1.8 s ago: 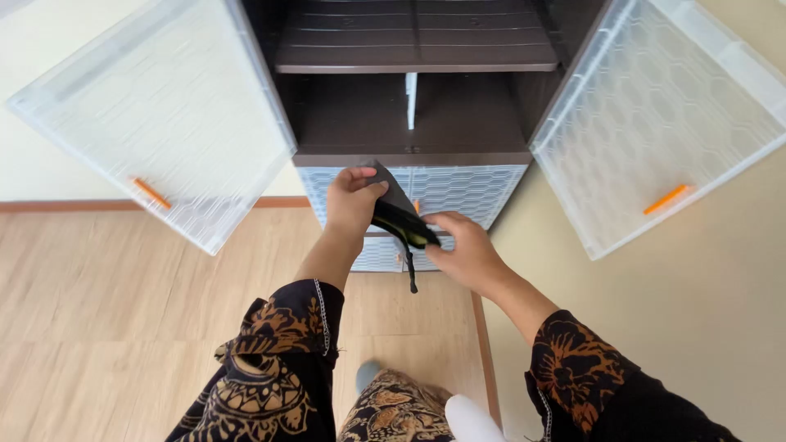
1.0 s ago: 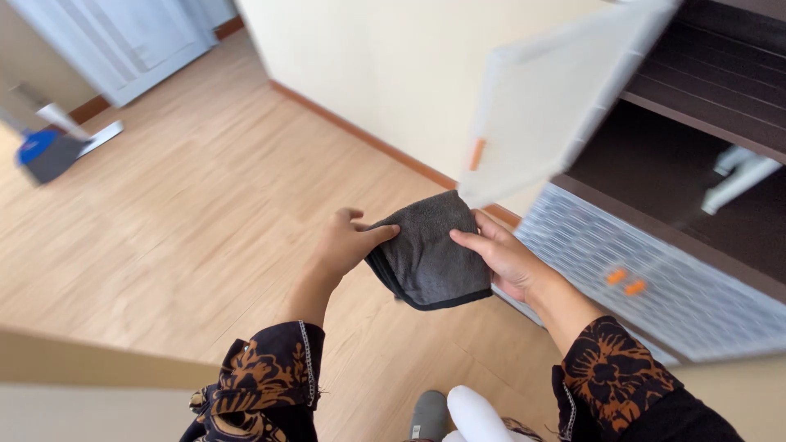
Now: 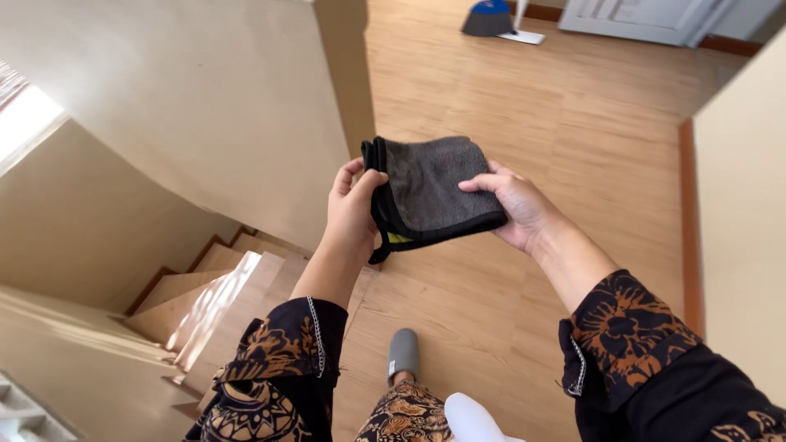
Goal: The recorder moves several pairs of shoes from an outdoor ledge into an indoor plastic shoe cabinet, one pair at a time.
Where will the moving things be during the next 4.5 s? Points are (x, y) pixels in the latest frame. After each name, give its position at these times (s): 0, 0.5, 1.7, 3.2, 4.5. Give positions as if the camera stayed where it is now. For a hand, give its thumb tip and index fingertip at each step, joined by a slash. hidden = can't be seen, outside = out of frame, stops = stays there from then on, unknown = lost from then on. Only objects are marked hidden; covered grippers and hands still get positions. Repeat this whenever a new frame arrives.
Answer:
folded gray cleaning cloth: (430, 190) (359, 74) (332, 12) hidden hidden
left hand: (380, 174)/(373, 157) (307, 59)/(303, 49) (427, 28)/outside (418, 8)/outside outside
right hand: (464, 182)/(452, 158) (396, 59)/(383, 34) (462, 44)/(474, 28) outside outside

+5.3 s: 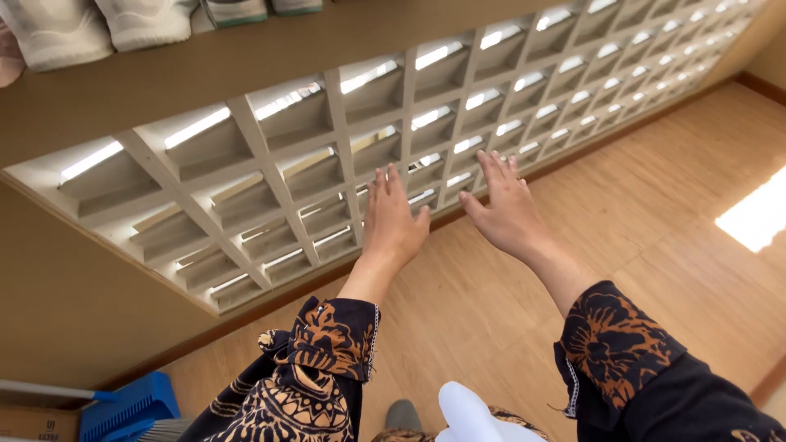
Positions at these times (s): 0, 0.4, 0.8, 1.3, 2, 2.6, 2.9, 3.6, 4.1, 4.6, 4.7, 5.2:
cream and mint green sneaker: hidden outside outside outside (342, 7) (311, 254) outside hidden hidden hidden hidden hidden
cream and mint green sneaker: hidden outside outside outside (422, 7) (416, 209) (286, 358) hidden hidden hidden hidden hidden
left hand: (426, 211)/(387, 166) (409, 146)/(368, 138) (292, 27)/(315, 100) outside/(284, 35) (310, 57)/(322, 69) (316, 226)/(330, 219) (231, 322)/(257, 299) unknown
right hand: (463, 196)/(484, 153) (443, 144)/(463, 96) (428, 14)/(428, 66) outside/(354, 44) (412, 50)/(385, 77) (428, 187)/(396, 194) (357, 248)/(340, 239) outside unknown

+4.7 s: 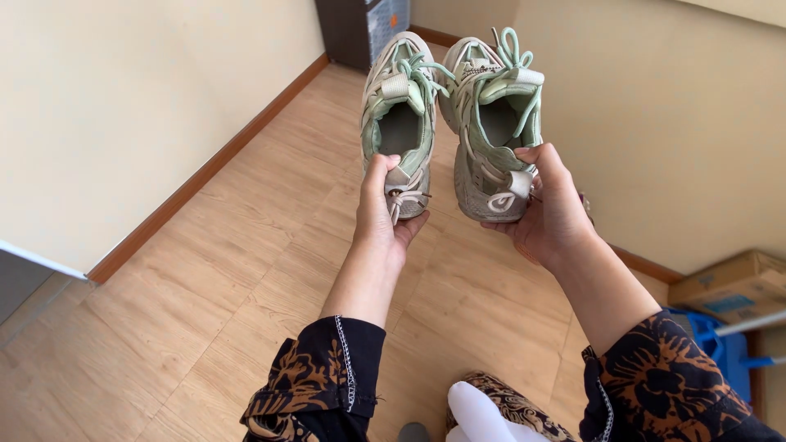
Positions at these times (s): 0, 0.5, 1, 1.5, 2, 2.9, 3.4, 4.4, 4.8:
cream and mint green sneaker: (398, 120) (378, 57) (402, 22) outside outside outside outside outside outside
cream and mint green sneaker: (494, 126) (456, 50) (470, 15) outside outside outside outside outside outside
left hand: (393, 159)/(401, 163) (377, 83)/(382, 102) (398, 41)/(403, 63) outside/(417, 12) outside outside outside outside outside
right hand: (524, 148)/(488, 158) (481, 60)/(463, 81) (487, 22)/(480, 51) outside/(476, 3) outside outside outside outside outside

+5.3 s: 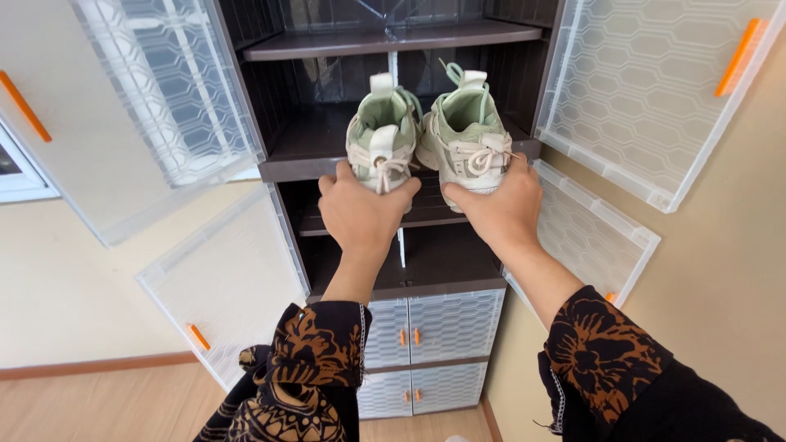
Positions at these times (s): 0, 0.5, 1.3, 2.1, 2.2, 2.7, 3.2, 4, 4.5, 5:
cream and mint green sneaker: (383, 135) (382, 129) (403, 89) (411, 76) (413, 74) (422, 53) (421, 23) outside outside outside
cream and mint green sneaker: (467, 138) (482, 116) (531, 23) outside outside outside outside outside outside outside
left hand: (415, 184)/(356, 175) (408, 170)/(360, 163) (422, 136)/(377, 121) (427, 126)/(380, 112) (427, 124)/(379, 108) (433, 104)/(385, 89) (431, 75)/(389, 65) (420, 32)/(381, 30) (422, 10)/(385, 21) outside/(388, 9)
right hand: (448, 187)/(495, 163) (469, 175)/(508, 139) (509, 77)/(555, 43) (479, 13)/outside (467, 33)/outside (484, 55)/(515, 24) (486, 64)/(485, 28) (469, 39)/(472, 23) (471, 35)/(479, 20) (465, 35)/(473, 23)

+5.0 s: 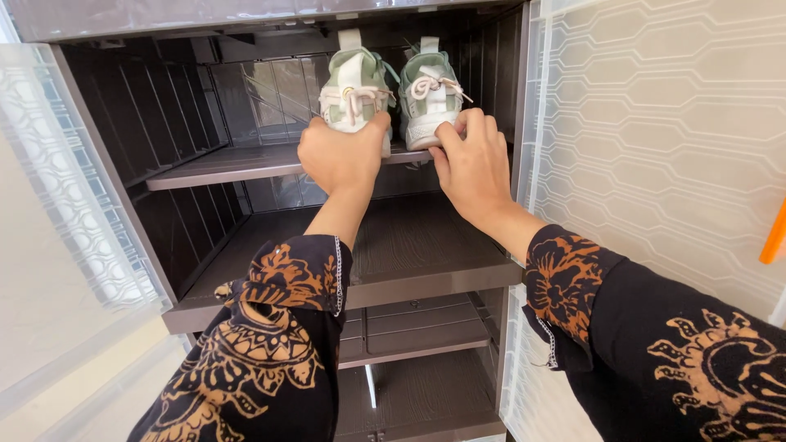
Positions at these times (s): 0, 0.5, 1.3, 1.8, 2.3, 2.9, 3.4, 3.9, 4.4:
cream and mint green sneaker: (356, 93) (364, 100) (375, 103) (375, 99) (372, 94) (377, 96) (376, 110) (376, 110) hidden
left hand: (380, 114)/(338, 128) (395, 128)/(339, 131) (380, 148)/(354, 123) (398, 143)/(362, 133) (392, 139)/(361, 124) (419, 164)/(395, 132) (411, 177)/(382, 131) (381, 306)/(340, 251) outside
right hand: (434, 152)/(442, 140) (434, 152)/(443, 138) (439, 148)/(448, 134) (442, 134)/(471, 116) (442, 141)/(457, 111) (444, 153)/(451, 129) (446, 165)/(455, 128) (396, 293)/(398, 238) outside

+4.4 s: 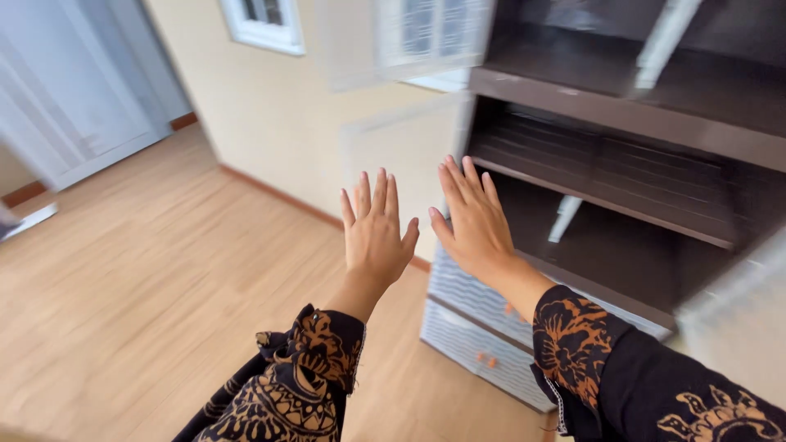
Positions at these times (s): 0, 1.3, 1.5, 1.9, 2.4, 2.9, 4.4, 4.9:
left hand: (415, 221)/(387, 176) (9, 214)/outside outside outside outside outside outside outside
right hand: (432, 211)/(444, 165) (53, 193)/(42, 156) (7, 184)/outside outside outside outside outside outside

